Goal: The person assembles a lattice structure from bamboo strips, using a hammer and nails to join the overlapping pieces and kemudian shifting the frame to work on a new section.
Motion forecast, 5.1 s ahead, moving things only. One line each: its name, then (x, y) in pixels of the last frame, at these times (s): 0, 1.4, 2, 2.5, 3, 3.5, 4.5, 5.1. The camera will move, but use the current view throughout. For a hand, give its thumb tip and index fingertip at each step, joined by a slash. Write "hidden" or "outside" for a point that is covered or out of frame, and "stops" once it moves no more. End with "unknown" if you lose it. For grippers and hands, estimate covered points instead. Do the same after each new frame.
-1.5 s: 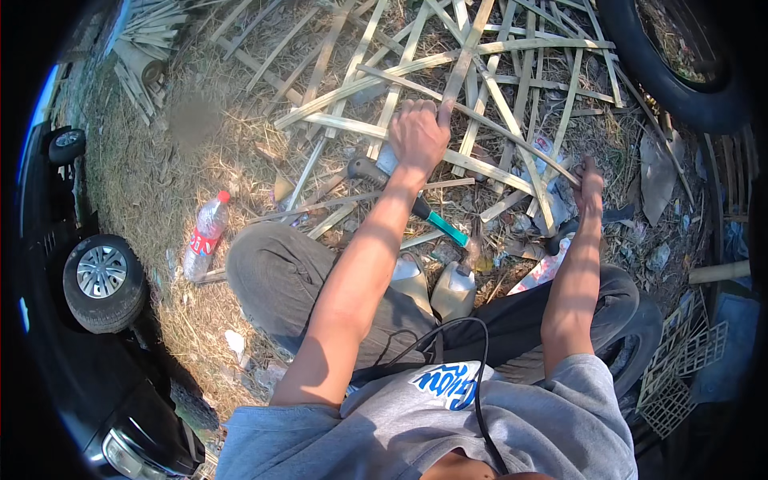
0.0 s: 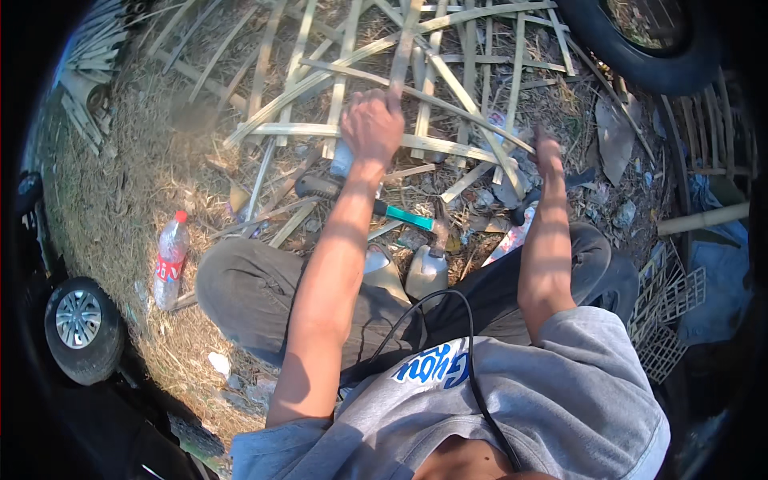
claw hammer with teal and black handle: (384, 209) (384, 209) (384, 209) (393, 228) (602, 181) (599, 181) (567, 222) (564, 220)
bamboo lattice frame: (404, 42) (404, 44) (402, 61) (405, 72) (406, 40) (411, 41) (414, 35) (402, 36)
left hand: (397, 90)/(383, 101) (397, 93)/(389, 105) (393, 89)/(384, 107) (279, 48)/(298, 73) (403, 78)/(351, 88) (399, 101)/(379, 110) (534, 130)/(514, 114) (528, 131)/(504, 114)
right hand: (536, 122)/(530, 135) (543, 116)/(541, 127) (536, 97)/(533, 122) (391, 231)/(395, 225) (579, 154)/(573, 174) (597, 190)/(597, 180) (577, 211)/(559, 226) (578, 209)/(561, 225)

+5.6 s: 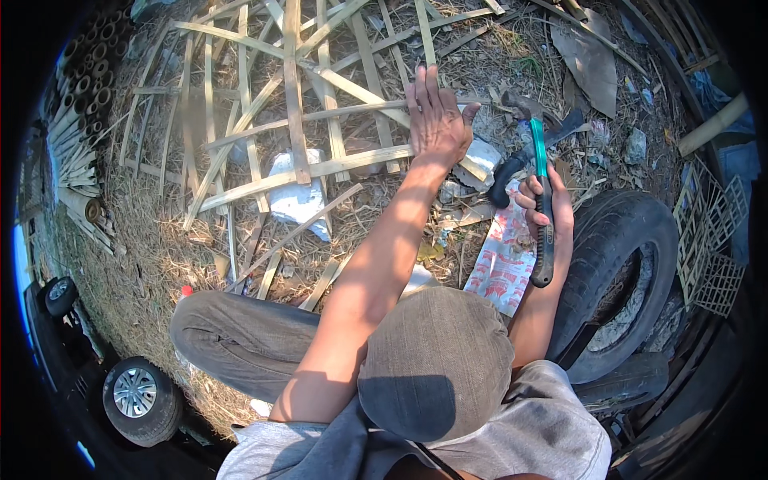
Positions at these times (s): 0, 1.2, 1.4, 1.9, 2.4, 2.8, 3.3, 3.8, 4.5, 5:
claw hammer with teal and black handle: (542, 178) (494, 174) (530, 172) (527, 178) (510, 174) (514, 175) (587, 164) (524, 151) (523, 166) (531, 135)
bamboo lattice frame: (292, 66) (298, 65) (301, 61) (294, 65) (296, 62) (285, 68) (280, 83) stops
left hand: (476, 102)/(440, 92) (482, 103)/(449, 88) (488, 99)/(454, 83) (474, 97)/(453, 94) (472, 97)/(447, 85) (465, 96)/(440, 86) (290, 132)/(254, 126) (368, 128)/(350, 130) (404, 145)/(400, 160) (408, 147)/(400, 152)
right hand: (547, 164)/(538, 194) (507, 159)/(500, 189) (541, 161)/(528, 184) (536, 165)/(522, 188) (522, 158)/(508, 182) (521, 161)/(510, 186) (592, 160)/(567, 198) (521, 156)/(549, 159) (522, 174)/(548, 162) (529, 144)/(555, 134)

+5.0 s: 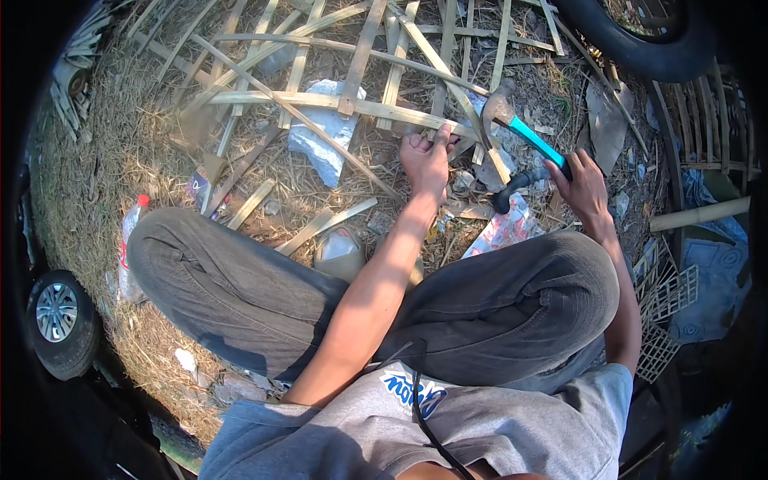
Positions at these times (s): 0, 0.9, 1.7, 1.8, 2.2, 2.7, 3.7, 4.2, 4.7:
claw hammer with teal and black handle: (556, 160) (544, 191) (422, 86) (401, 81) (391, 82) (409, 83) (471, 109) (453, 115) (424, 88)
bamboo lattice frame: (376, 14) (376, 14) (381, 5) stops
thin loose bamboo strip: (294, 112) (277, 106) (300, 124) stops
left hand: (445, 126)/(433, 128) (416, 115)/(397, 133) (251, 84)/(213, 76) (247, 89)/(213, 72) (249, 87)/(221, 78) (248, 84)/(223, 77) (270, 69)/(239, 62) (266, 72)/(233, 64) (270, 65)/(236, 59)
right hand: (548, 166)/(571, 167) (535, 199)/(557, 190) (422, 103)/(453, 81) (403, 98)/(439, 75) (393, 99)/(422, 75) (408, 99)/(439, 78) (462, 123)/(484, 106) (448, 127)/(475, 114) (417, 100)/(448, 85)

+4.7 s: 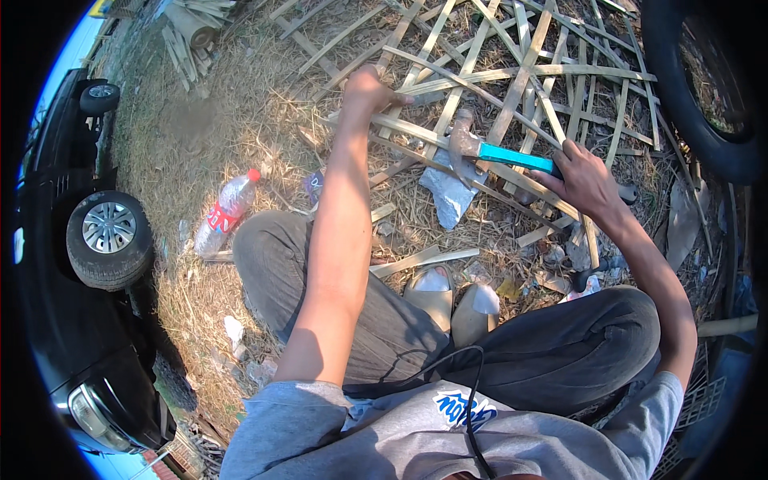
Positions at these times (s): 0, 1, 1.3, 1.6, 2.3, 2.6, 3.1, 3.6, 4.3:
claw hammer with teal and black handle: (547, 166) (604, 263) (598, 270) (583, 276) (509, 267) (506, 257) (515, 258) stops
thin loose bamboo strip: (444, 169) (444, 169) (444, 169) (444, 169) (444, 169) (449, 182) (477, 109) (611, 100) (575, 84)
left hand: (413, 101)/(379, 83) (415, 88)/(423, 66) (416, 86)/(421, 64) (421, 94)/(411, 65) (382, 101)/(373, 97) (401, 151)/(390, 153) (358, 113)/(357, 117) (505, 138)/(499, 135) (518, 65)/(511, 71)
right hand: (538, 174)/(563, 166) (599, 268)/(616, 272) (591, 275)/(608, 276) (577, 284)/(596, 283) (503, 275)/(526, 267) (508, 249)/(527, 238) (568, 210)/(574, 211) (648, 201)/(647, 209) (630, 165)/(634, 182)

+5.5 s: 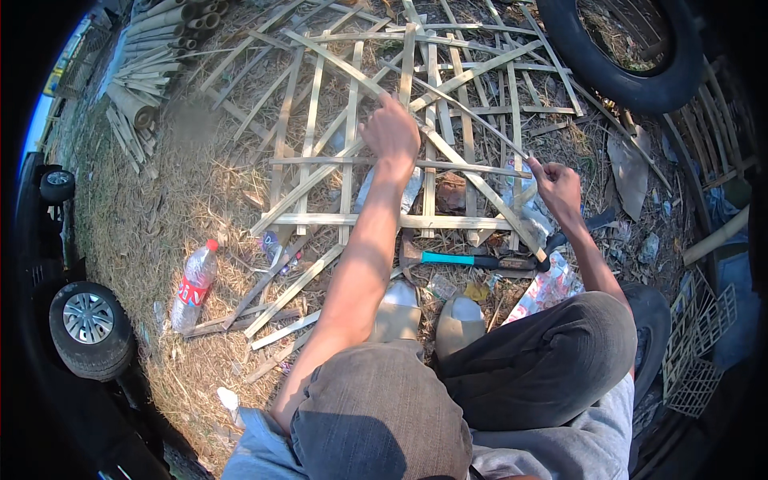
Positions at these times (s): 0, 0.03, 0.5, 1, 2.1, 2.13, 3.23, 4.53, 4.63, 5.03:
bamboo lattice frame: (404, 118) (405, 118) (396, 125) (347, 80) (349, 117) (354, 115) (350, 119) (351, 114) (366, 112) (347, 114)
thin loose bamboo strip: (456, 106) (456, 105) (466, 124) (459, 92) (438, 151) (443, 150) (440, 142) (431, 139) (443, 144) (449, 174)
left hand: (397, 97)/(391, 106) (398, 98)/(393, 107) (390, 95)/(381, 106) (371, 44)/(359, 51) (389, 75)/(382, 75) (402, 82)/(393, 81) (385, 73)/(378, 66) (408, 93)/(394, 93) (422, 94)/(408, 97) (410, 98)/(398, 98)
right hand: (532, 159)/(543, 183) (533, 160)/(543, 185) (543, 176)/(553, 199) (514, 166)/(519, 187) (488, 232)/(490, 246) (489, 233)/(491, 247) (485, 238)/(485, 251) (472, 234)/(477, 247) (483, 233)/(488, 249) (478, 243)/(483, 244)

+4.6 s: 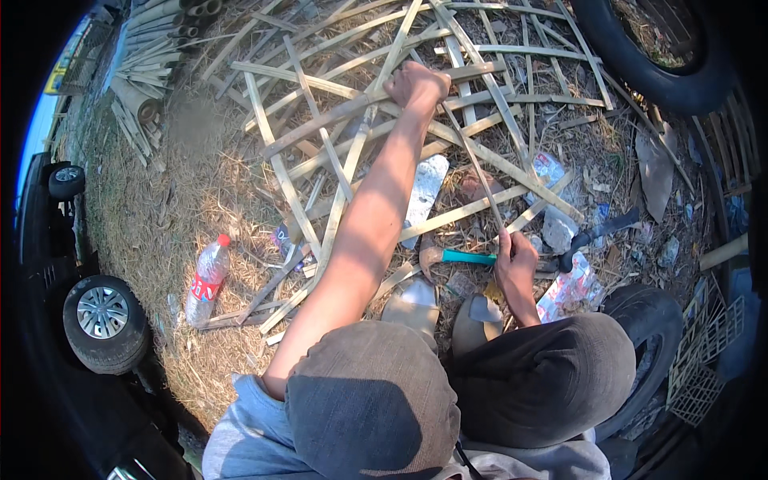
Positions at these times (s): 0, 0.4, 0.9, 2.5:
bamboo lattice frame: (377, 98) (357, 103) (356, 156) (334, 190)
thin loose bamboo strip: (464, 142) (473, 184) (460, 198) (460, 198)
left hand: (438, 79)/(422, 81) (425, 84)/(411, 83) (399, 325)/(397, 302) (435, 80)/(432, 89)
right hand: (504, 231)/(508, 247) (499, 246)/(504, 247) (469, 280)/(458, 280) (430, 317)/(425, 310)

